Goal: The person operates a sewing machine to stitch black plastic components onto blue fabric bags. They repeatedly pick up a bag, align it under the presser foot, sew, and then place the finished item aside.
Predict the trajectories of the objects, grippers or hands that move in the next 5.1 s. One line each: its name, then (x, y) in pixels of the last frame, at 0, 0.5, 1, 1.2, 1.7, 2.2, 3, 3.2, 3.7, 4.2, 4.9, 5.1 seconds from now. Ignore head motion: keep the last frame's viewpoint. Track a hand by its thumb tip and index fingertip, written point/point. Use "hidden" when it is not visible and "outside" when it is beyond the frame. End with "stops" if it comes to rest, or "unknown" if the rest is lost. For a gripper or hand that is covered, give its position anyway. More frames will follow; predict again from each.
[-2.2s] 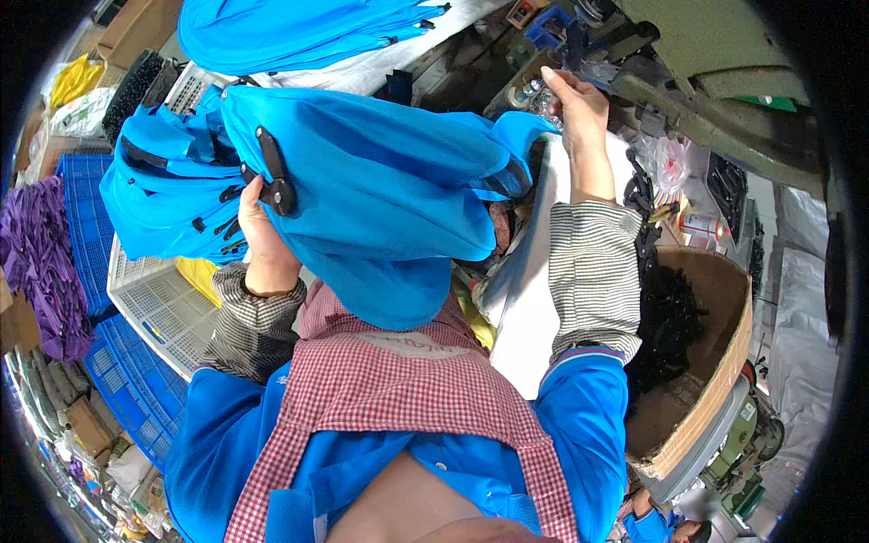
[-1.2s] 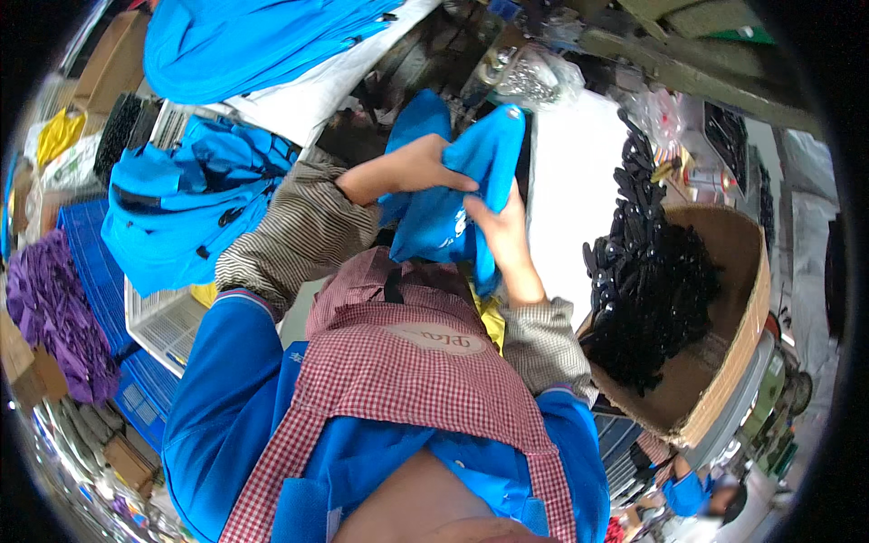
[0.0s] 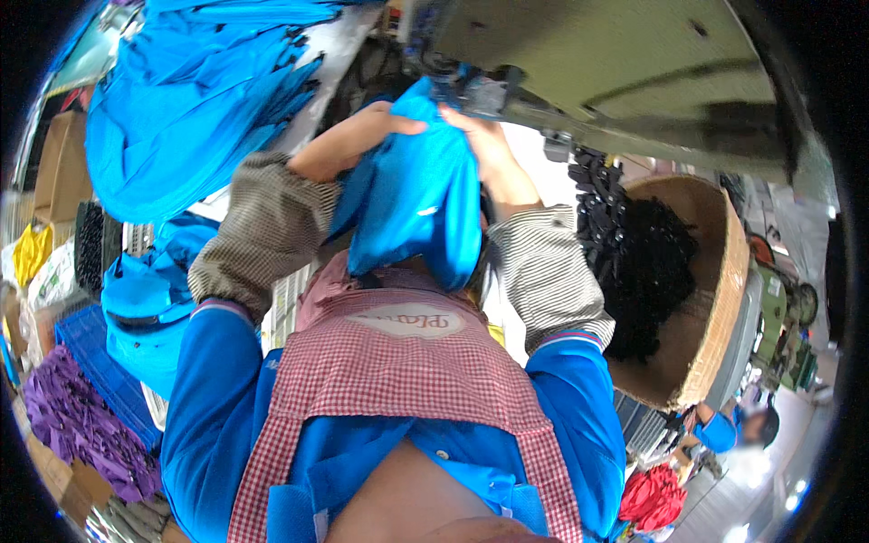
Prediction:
blue fabric bag: (418, 190) (442, 171) (434, 180) (423, 186) (401, 185) (418, 192) (389, 161) (401, 175) (413, 176) (415, 181) (410, 149) (419, 169)
black plastic hinge: hidden (576, 179) (544, 181) (513, 173) (455, 166) (462, 165) (378, 206) (386, 203) (414, 169) (413, 166) (433, 166) (428, 161)
left hand: (426, 130)/(431, 130) (413, 141)/(411, 138) (417, 144)/(416, 140) (420, 142)/(422, 138) (421, 139)/(427, 135) (417, 137)/(425, 135) (384, 145)/(405, 140) (413, 149)/(423, 137) (435, 109)/(440, 106) (434, 113)/(439, 112) (418, 144)/(418, 124) (418, 133)/(425, 122)
right hand: (443, 114)/(447, 104) (560, 184)/(580, 175) (549, 179)/(543, 182) (533, 157)/(521, 153) (476, 143)/(474, 155) (471, 123)/(478, 129) (441, 172)/(431, 169) (424, 183)/(420, 176) (455, 133)/(440, 134) (454, 137)/(444, 140) (452, 141)/(463, 162) (478, 123)/(480, 125)

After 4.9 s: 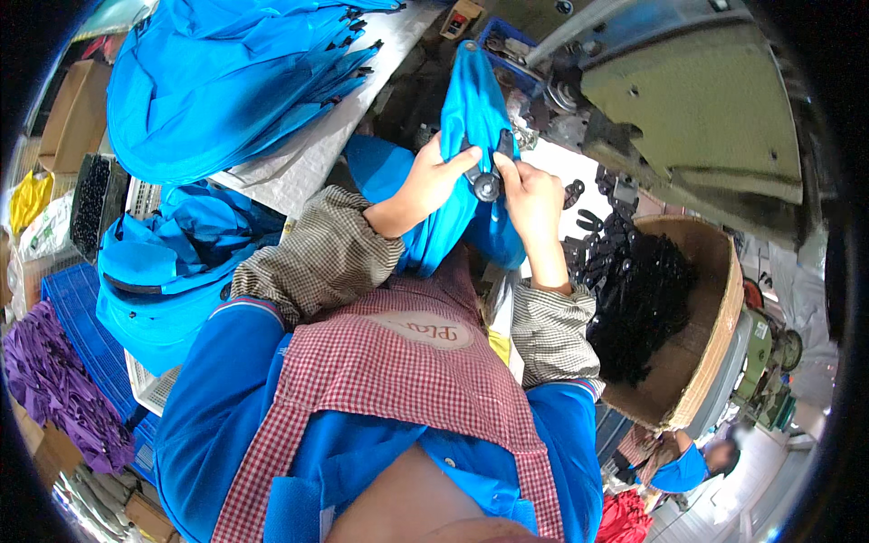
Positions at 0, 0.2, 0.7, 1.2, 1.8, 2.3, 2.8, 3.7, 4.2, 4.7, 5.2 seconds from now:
blue fabric bag: (468, 156) (476, 177) (243, 252) (119, 359) (169, 255) stops
blue fabric bag: hidden (218, 87) (218, 87) (218, 87) (216, 91) (75, 264) (402, 262) (483, 194) (467, 195) (477, 191) (459, 201)
black plastic hinge: hidden hidden hidden hidden hidden hidden hidden hidden hidden (574, 187) (488, 173)
left hand: (480, 153)/(481, 133) (480, 143)/(486, 132) (172, 185)/(174, 157) (179, 326)/(154, 309) (274, 116)/(272, 101) (38, 382)/(25, 368) (373, 236)/(365, 232) (510, 149)/(495, 152) (487, 157)/(482, 162) (487, 161)/(492, 162) (482, 150)/(493, 162)
right hand: (508, 157)/(512, 178) (521, 140)/(522, 142) (528, 134)/(532, 133) (516, 120)/(519, 130) (528, 124)/(527, 124) (522, 135)/(518, 136) (445, 291)/(453, 224) (521, 134)/(528, 118) (535, 156)/(531, 142) (577, 180)/(580, 177) (508, 146)/(519, 142)

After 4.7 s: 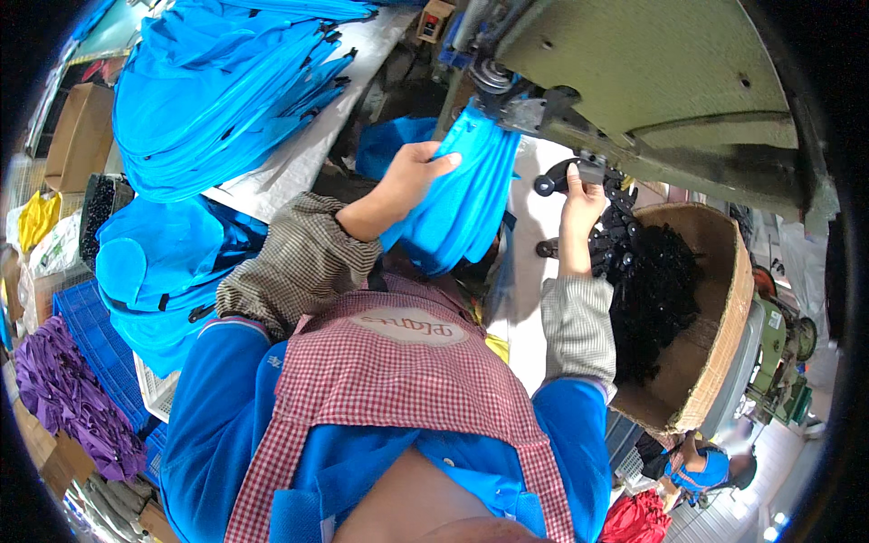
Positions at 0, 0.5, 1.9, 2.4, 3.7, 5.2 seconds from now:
blue fabric bag: (455, 190) (421, 206) (384, 194) (429, 180) (438, 190) (424, 332)
black plastic hinge: (559, 178) (460, 171) (384, 253) (420, 190) (454, 169) hidden
left hand: (457, 158)/(464, 159) (450, 147)/(465, 159) (418, 204)/(421, 198) (462, 141)/(461, 137) (455, 167)/(463, 158) (414, 266)/(404, 230)
right hand: (562, 170)/(566, 167) (477, 141)/(490, 136) (471, 165)/(469, 151) (498, 159)/(485, 155) (491, 138)/(495, 129) (408, 305)/(407, 301)

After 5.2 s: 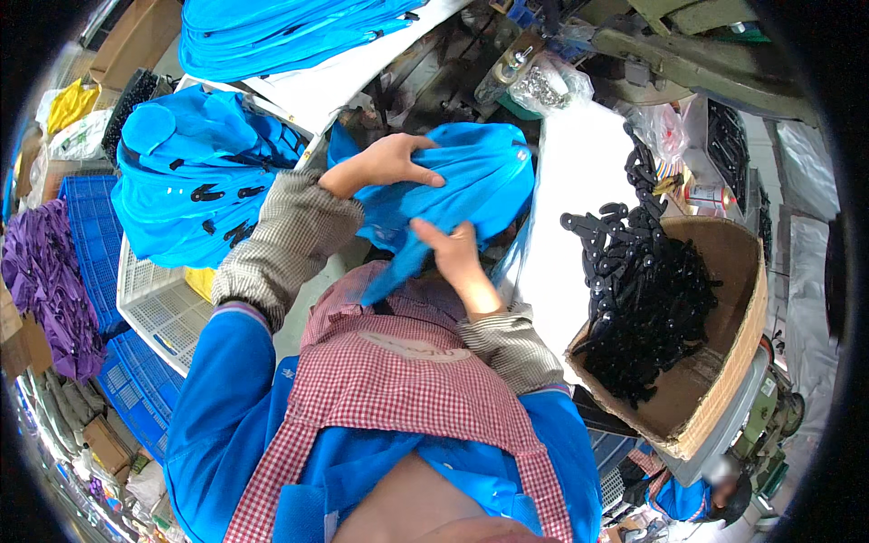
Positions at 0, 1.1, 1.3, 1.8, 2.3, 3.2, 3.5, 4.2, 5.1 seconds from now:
blue fabric bag: (448, 190) (491, 107) (487, 116) (486, 108) (484, 116) (471, 126) (485, 119) (479, 90) (482, 116)
black plastic hinge: hidden hidden hidden (572, 230) (591, 151) (522, 122) (519, 128) (453, 124) (487, 103)
left hand: (440, 181)/(439, 150) (528, 64)/(534, 67) (521, 73)/(524, 80) (500, 74)/(502, 84) (505, 75)/(510, 87) (503, 71)/(508, 85) (494, 64)/(511, 74) (475, 60)/(491, 71) (519, 57)/(518, 65)
right hand: (422, 220)/(421, 220) (543, 56)/(549, 49) (534, 63)/(531, 61) (571, 238)/(576, 220) (580, 153)/(589, 146) (541, 103)/(540, 100) (539, 100)/(540, 100) (525, 103)/(521, 102) (539, 83)/(548, 86)

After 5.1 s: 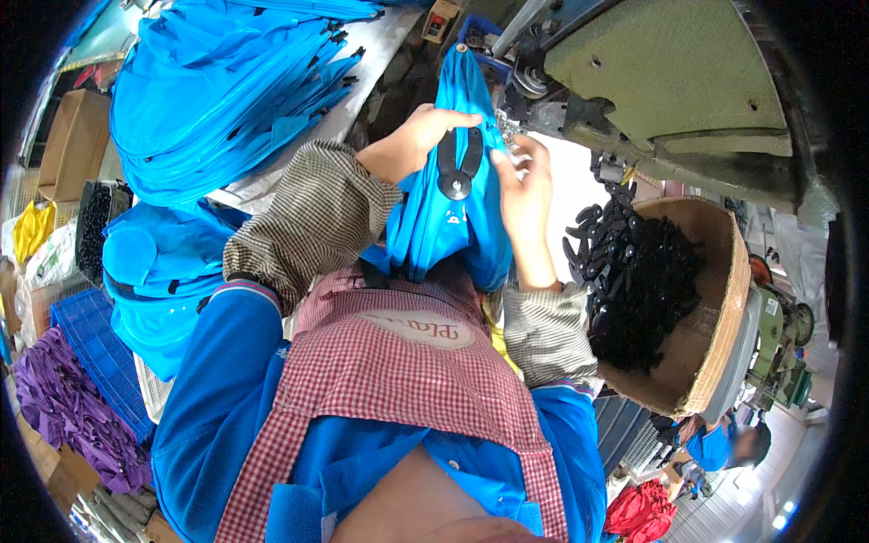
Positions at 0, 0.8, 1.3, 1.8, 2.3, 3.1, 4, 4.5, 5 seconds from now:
blue fabric bag: (455, 190) (458, 171) (454, 204) (302, 231) (183, 264) stops
blue fabric bag: hidden (211, 104) (211, 104) (211, 104) (211, 104) (124, 364) (471, 221) (485, 218) (470, 197)
black plastic hinge: (456, 174) (482, 175) (476, 175) hidden hidden hidden hidden hidden hidden
left hand: (476, 117)/(477, 123) (464, 146)/(458, 131) (459, 138)/(447, 128) unknown
right hand: (504, 149)/(512, 145) (496, 152)/(493, 175) (497, 135)/(496, 131) (503, 117)/(505, 121) (514, 130)/(513, 129) (496, 120)/(498, 118) (507, 189)/(514, 171) (503, 175)/(508, 163) (504, 126)/(509, 115)

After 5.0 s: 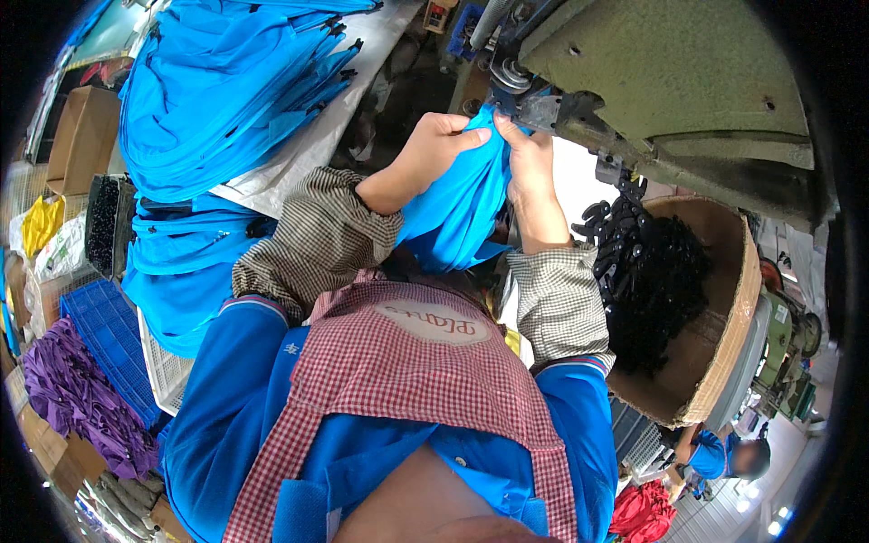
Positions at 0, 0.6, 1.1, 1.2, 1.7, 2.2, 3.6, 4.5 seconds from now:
blue fabric bag: (462, 197) (467, 189) (471, 182) (474, 187) (459, 191) (463, 202) (466, 180) (468, 174)
black plastic hinge: hidden hidden (556, 210) (538, 194) (482, 139) (466, 170) (408, 198) (440, 168)
left hand: (489, 139)/(490, 149) (461, 150)/(466, 155) (460, 150)/(467, 156) (464, 152)/(471, 156) (471, 154)/(479, 160) (468, 142)/(480, 150) (464, 158)/(463, 147) (481, 121)/(484, 113)
right hand: (498, 121)/(504, 109) (556, 226)/(559, 220) (580, 201)/(565, 193) (564, 182)/(553, 172) (486, 173)/(490, 143) (502, 127)/(502, 125) (506, 171)/(487, 166) (511, 127)/(503, 128)

